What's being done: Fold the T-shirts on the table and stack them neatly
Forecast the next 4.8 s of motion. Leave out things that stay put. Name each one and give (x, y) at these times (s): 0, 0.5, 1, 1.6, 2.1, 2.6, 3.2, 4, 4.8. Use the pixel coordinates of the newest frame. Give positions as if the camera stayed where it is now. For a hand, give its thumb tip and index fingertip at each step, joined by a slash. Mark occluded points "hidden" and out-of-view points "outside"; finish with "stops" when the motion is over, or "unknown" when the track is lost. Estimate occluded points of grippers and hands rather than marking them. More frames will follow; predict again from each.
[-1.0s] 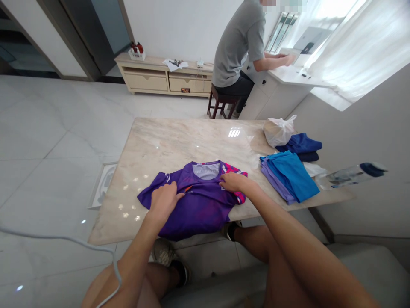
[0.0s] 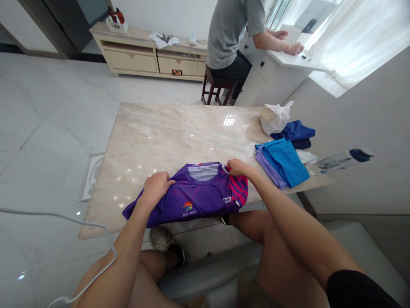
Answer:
purple T-shirt with pink striped sleeve: (194, 195) (195, 198) (195, 192) (194, 185) (210, 199) (225, 244) (202, 260) (226, 245) (211, 236)
left hand: (173, 180)/(169, 183) (176, 184)/(169, 179) (176, 171)/(175, 172) (172, 167)/(171, 167) (195, 197)/(187, 203) (146, 263)/(138, 251) (40, 274)/(68, 259) outside outside
right hand: (230, 174)/(228, 169) (230, 178)/(228, 174) (229, 156)/(229, 157) (229, 144)/(226, 144) (225, 151)/(222, 151) (322, 171)/(305, 163) (276, 195)/(269, 190) (368, 174)/(346, 159) (363, 165)/(349, 154)

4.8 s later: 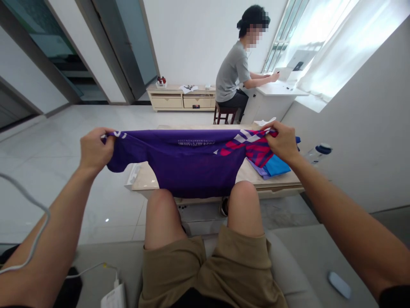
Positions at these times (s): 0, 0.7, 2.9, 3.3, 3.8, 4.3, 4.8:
purple T-shirt with pink striped sleeve: (192, 161) (194, 161) (199, 169) (197, 167) (198, 166) (198, 158) (198, 156)
left hand: (114, 136)/(117, 133) (118, 134)/(119, 134) (183, 167)/(180, 161) (182, 165)/(179, 158) (183, 151)/(180, 146) (184, 143)/(181, 139) (185, 143)/(183, 139)
right hand: (265, 135)/(260, 132) (267, 134)/(265, 132) (231, 160)/(232, 157) (214, 163)/(218, 157) (212, 149)/(216, 144) (211, 142)/(214, 138) (210, 140)/(214, 136)

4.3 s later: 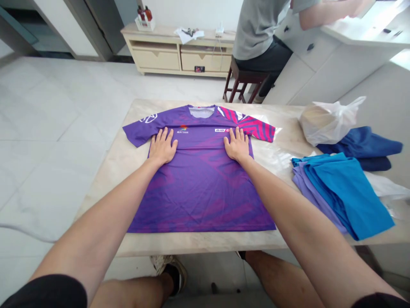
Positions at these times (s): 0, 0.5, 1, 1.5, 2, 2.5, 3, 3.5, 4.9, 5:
purple T-shirt with pink striped sleeve: (201, 166) (202, 162) (201, 165) (200, 182) (198, 190) (201, 201) (199, 190) (200, 201) (197, 208) (195, 201)
left hand: (176, 140)/(172, 130) (179, 138)/(177, 129) (143, 210)/(145, 203) (129, 237)/(136, 233) (123, 253)/(133, 247) (143, 251)/(138, 250) (157, 239)/(152, 210) (161, 241)/(156, 213) (187, 199)/(185, 180) (194, 200)/(189, 177)
right hand: (225, 137)/(231, 128) (225, 134)/(230, 125) (261, 211)/(257, 203) (272, 235)/(268, 231) (273, 251)/(263, 235) (267, 244)/(259, 235) (247, 234)/(244, 204) (246, 228)/(241, 206) (276, 188)/(269, 176) (272, 194)/(269, 181)

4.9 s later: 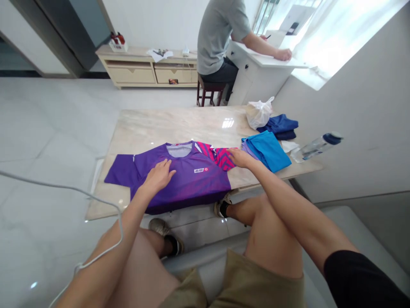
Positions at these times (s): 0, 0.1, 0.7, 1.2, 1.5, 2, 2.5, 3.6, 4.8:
left hand: (173, 170)/(171, 161) (178, 172)/(173, 160) (178, 176)/(170, 162) (175, 183)/(167, 162) (179, 173)/(169, 160) (182, 178)/(172, 161) (181, 176)/(169, 160) (181, 178)/(167, 161) (185, 176)/(170, 155)
right hand: (229, 155)/(226, 151) (229, 161)/(229, 155) (236, 153)/(237, 150) (231, 155)/(236, 156) (233, 156)/(237, 157) (237, 160)/(242, 158) (224, 146)/(227, 147) (194, 168)/(189, 161) (194, 164)/(191, 155)

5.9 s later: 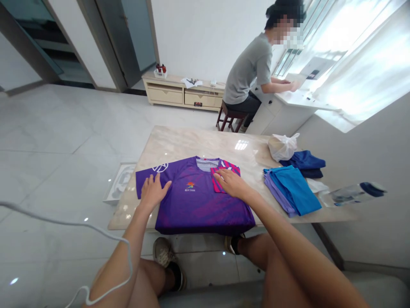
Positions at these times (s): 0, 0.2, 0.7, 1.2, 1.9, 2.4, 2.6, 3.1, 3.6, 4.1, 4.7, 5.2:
purple T-shirt with pink striped sleeve: (199, 198) (197, 199) (198, 197) (207, 196) (202, 197) (203, 196) (203, 197) (208, 195) (208, 196) (209, 196) (207, 196) (205, 198)
left hand: (169, 182)/(157, 174) (157, 182)/(144, 179) (164, 175)/(153, 172) (201, 189)/(200, 173) (194, 206)/(194, 192) (195, 205)/(194, 190) (193, 206)/(193, 190) (197, 201)/(196, 186) (206, 194)/(206, 182) (207, 191)/(206, 180) (204, 193)/(206, 181) (201, 195)/(203, 183)
right hand: (215, 176)/(213, 176) (208, 180)/(210, 184) (208, 176)/(211, 181) (220, 172)/(221, 176) (205, 179)/(209, 178) (209, 171)/(213, 169) (209, 175)/(211, 169) (225, 171)/(221, 169) (220, 200)/(216, 187) (221, 195)/(217, 183) (212, 195)/(212, 181) (215, 195)/(216, 183)

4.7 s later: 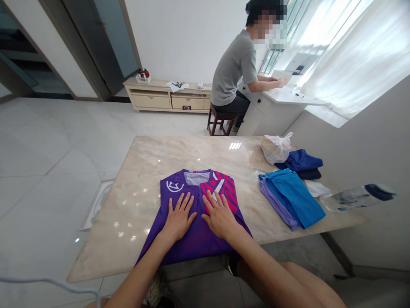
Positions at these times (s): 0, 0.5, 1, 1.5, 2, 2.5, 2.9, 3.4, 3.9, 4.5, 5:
left hand: (194, 212)/(195, 197) (191, 215)/(192, 199) (189, 212)/(189, 199) (174, 200)/(172, 188) (181, 201)/(177, 187) (182, 199)/(178, 185) (187, 204)/(186, 189) (194, 208)/(193, 192) (205, 216)/(207, 208) outside outside
right hand: (203, 215)/(202, 197) (206, 213)/(208, 198) (208, 214)/(209, 202) (215, 200)/(216, 198) (214, 201)/(214, 188) (213, 204)/(211, 190) (209, 217)/(202, 200) (207, 214)/(202, 212) (208, 205)/(201, 200) outside outside

